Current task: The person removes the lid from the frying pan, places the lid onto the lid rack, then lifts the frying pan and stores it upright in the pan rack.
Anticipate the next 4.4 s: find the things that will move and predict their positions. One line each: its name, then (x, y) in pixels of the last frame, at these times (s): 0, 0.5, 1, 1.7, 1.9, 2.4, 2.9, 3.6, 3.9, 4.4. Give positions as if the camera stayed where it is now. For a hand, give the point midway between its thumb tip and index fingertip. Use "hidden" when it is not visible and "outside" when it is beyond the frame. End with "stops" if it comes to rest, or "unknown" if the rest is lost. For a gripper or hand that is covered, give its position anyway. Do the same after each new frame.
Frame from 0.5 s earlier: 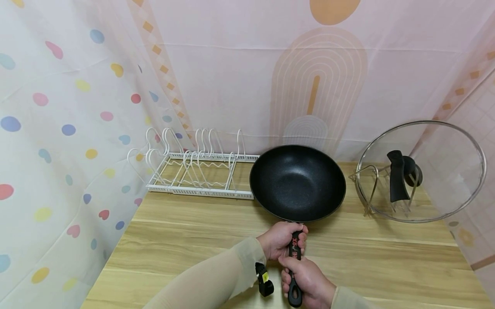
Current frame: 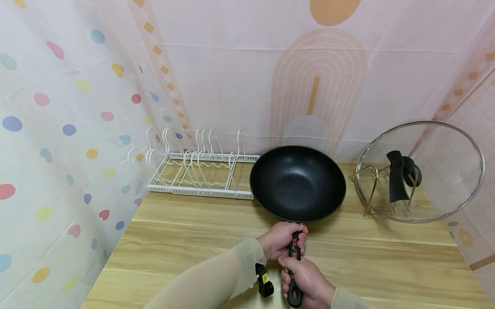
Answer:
black frying pan: (298, 185) (298, 185) (297, 183) (297, 179) (296, 178) (296, 176) (295, 174) (296, 171) stops

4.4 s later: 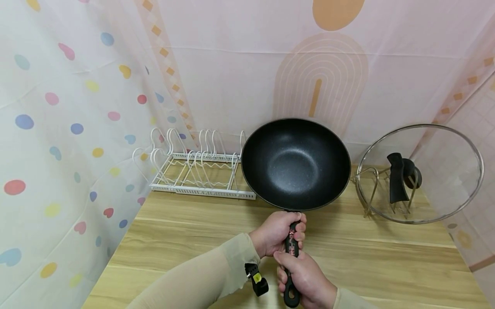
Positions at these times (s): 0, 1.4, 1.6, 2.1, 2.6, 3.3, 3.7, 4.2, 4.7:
black frying pan: (295, 168) (293, 163) (292, 163) (289, 161) (287, 160) (283, 158) (281, 158) (280, 157) (278, 154)
left hand: (291, 219) (290, 215) (289, 214) (287, 213) (285, 211) (281, 210) (280, 209) stops
right hand: (267, 259) (265, 255) (264, 255) (262, 254) (260, 252) (257, 252) (255, 252) stops

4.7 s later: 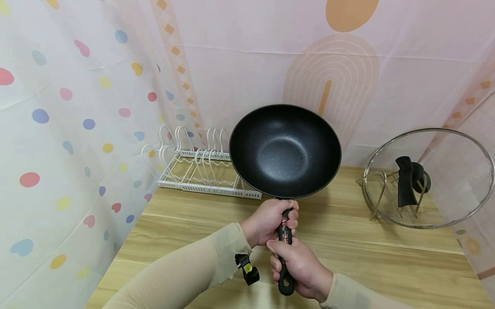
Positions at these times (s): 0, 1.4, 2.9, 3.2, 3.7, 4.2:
black frying pan: (285, 154) (277, 149) (265, 145) (264, 145) (263, 145) (260, 145)
left hand: (284, 205) (278, 200) (270, 195) (269, 194) (266, 194) (263, 193)
right hand: (258, 248) (254, 243) (250, 237) (249, 236) (247, 234) (244, 234)

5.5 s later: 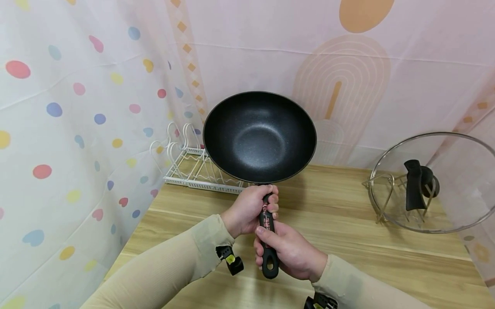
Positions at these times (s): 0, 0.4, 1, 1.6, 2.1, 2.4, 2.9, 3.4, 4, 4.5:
black frying pan: (260, 142) (257, 142) (254, 142) (249, 141) (244, 140) (241, 140) (239, 140) (235, 139) (233, 137) (228, 137)
right hand: (244, 234) (243, 233) (241, 232) (238, 231) (233, 228) (231, 228) (228, 227) (225, 227) (221, 225) (216, 224)

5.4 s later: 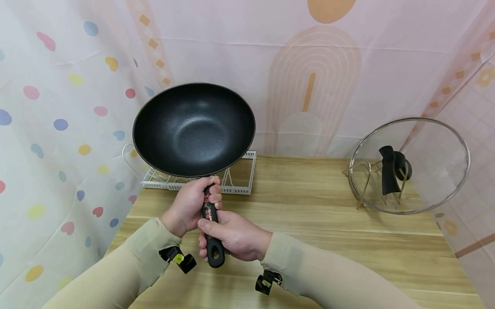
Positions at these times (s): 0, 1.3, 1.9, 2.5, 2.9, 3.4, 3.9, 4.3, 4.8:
black frying pan: (195, 135) (184, 136) (182, 136) (179, 133) (176, 132) (172, 131) (169, 129) (168, 128) (166, 126)
left hand: (206, 180) (196, 179) stops

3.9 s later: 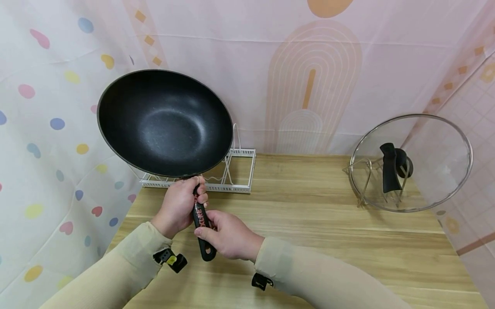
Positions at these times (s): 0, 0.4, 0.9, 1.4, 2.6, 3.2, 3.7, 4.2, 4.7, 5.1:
black frying pan: (166, 128) (166, 126) (164, 124) (162, 123) (164, 120) (165, 121) (169, 120) (173, 120) (176, 120) (179, 121)

